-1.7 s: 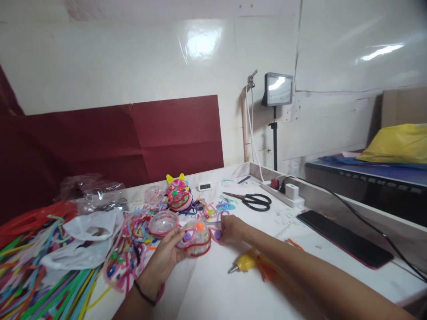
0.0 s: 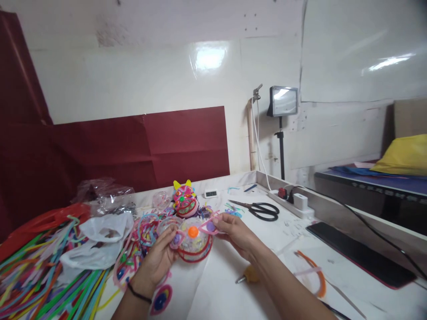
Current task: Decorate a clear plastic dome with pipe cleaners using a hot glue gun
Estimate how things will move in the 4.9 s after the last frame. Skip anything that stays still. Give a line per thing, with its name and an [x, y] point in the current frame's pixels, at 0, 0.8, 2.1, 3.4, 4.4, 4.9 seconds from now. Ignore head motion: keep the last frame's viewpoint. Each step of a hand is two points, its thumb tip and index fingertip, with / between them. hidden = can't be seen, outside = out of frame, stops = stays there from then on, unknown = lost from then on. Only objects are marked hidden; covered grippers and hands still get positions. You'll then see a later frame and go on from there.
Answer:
pink and purple pipe cleaner eye: [177, 239] [183, 246] [184, 247] [186, 246] [188, 243] [189, 242]
pink and purple pipe cleaner eye: [211, 226] [211, 236] [211, 240] [213, 239] stops
left hand: [180, 234]/[177, 226] [186, 238]/[182, 236] [189, 236]/[188, 231] [190, 236]/[193, 236] [190, 233]/[190, 230] [189, 234]/[192, 231]
right hand: [212, 219]/[216, 225] [211, 228]/[215, 233] [209, 231]/[215, 236] [209, 232]/[215, 236] [209, 228]/[215, 232] [213, 228]/[214, 232]

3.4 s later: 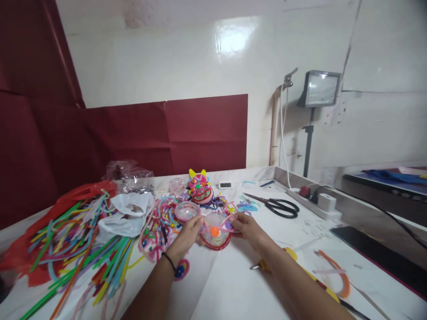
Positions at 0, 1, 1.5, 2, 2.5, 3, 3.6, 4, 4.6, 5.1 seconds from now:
clear plastic dome with red rim and orange pom-pom: [215, 232] [215, 232] [215, 232] [215, 232] [215, 232] [215, 232] [219, 229] [219, 230] [219, 225] [219, 223]
left hand: [207, 219]/[208, 219] [206, 217]/[206, 214] [206, 217]/[207, 215] [205, 216]/[203, 219] [206, 216]/[203, 223] [210, 220]/[204, 225] [213, 225]/[205, 225] [213, 226]/[204, 225] [212, 225]/[203, 221] [212, 227]/[205, 208]
right hand: [226, 217]/[231, 223] [225, 215]/[230, 219] [228, 215]/[229, 219] [230, 217]/[231, 217] [229, 217]/[231, 222] [224, 221]/[228, 223] [224, 223]/[230, 224] stops

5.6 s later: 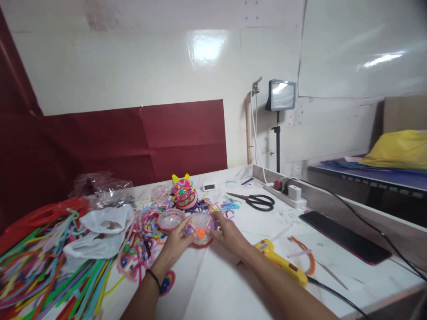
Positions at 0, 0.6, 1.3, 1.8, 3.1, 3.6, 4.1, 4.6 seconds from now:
right hand: [208, 231]/[209, 218] [206, 217]/[206, 214] [204, 226]/[209, 218] [205, 227]/[211, 220] [205, 227]/[212, 218] [208, 230]/[212, 220] [209, 229]/[212, 221] [211, 231]/[211, 217]

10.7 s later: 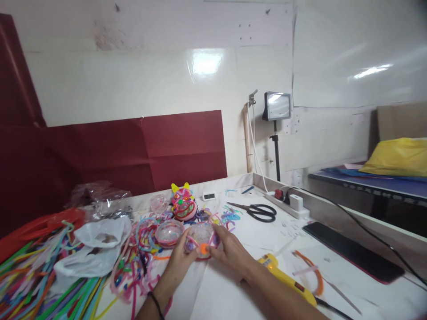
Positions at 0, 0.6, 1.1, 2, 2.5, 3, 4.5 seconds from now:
left hand: [199, 246]/[191, 227] [197, 246]/[190, 227] [200, 248]/[192, 228] [197, 249]/[190, 237] [197, 243]/[188, 236] [194, 241]/[191, 233] [195, 245]/[192, 229]

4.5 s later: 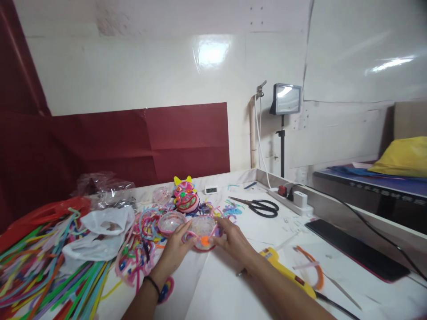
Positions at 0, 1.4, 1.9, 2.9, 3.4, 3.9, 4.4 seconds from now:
clear plastic dome with red rim and orange pom-pom: [203, 233] [203, 232] [201, 232] [202, 245] stops
pink and purple pipe cleaner eye: [216, 232] [217, 230] [212, 223] [214, 224] [214, 230] [214, 234] [215, 234]
left hand: [196, 236]/[194, 221] [195, 236]/[194, 221] [194, 230]/[191, 219] [196, 229]/[194, 222] [198, 235]/[197, 226] [197, 235]/[194, 227] [197, 238]/[192, 230]
right hand: [211, 238]/[211, 218] [212, 234]/[212, 218] [207, 224]/[208, 220] [203, 230]/[213, 230] [205, 238]/[217, 236] [207, 240]/[219, 238] [207, 241]/[211, 230]

